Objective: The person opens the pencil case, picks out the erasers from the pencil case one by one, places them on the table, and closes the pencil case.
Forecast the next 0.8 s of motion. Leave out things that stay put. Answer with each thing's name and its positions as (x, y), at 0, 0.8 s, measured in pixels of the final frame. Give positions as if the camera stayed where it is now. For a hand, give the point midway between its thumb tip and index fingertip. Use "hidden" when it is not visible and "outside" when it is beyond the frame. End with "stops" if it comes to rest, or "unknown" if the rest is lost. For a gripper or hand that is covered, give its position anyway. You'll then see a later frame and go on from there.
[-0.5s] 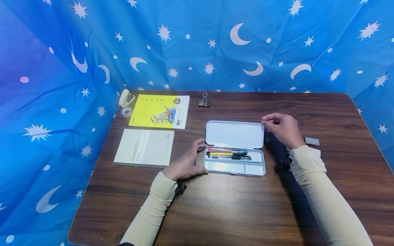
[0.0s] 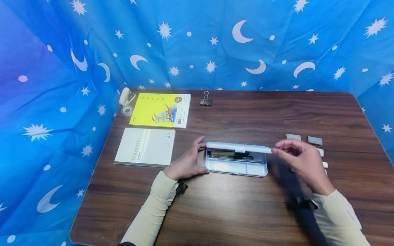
right hand: (276, 149) (267, 171)

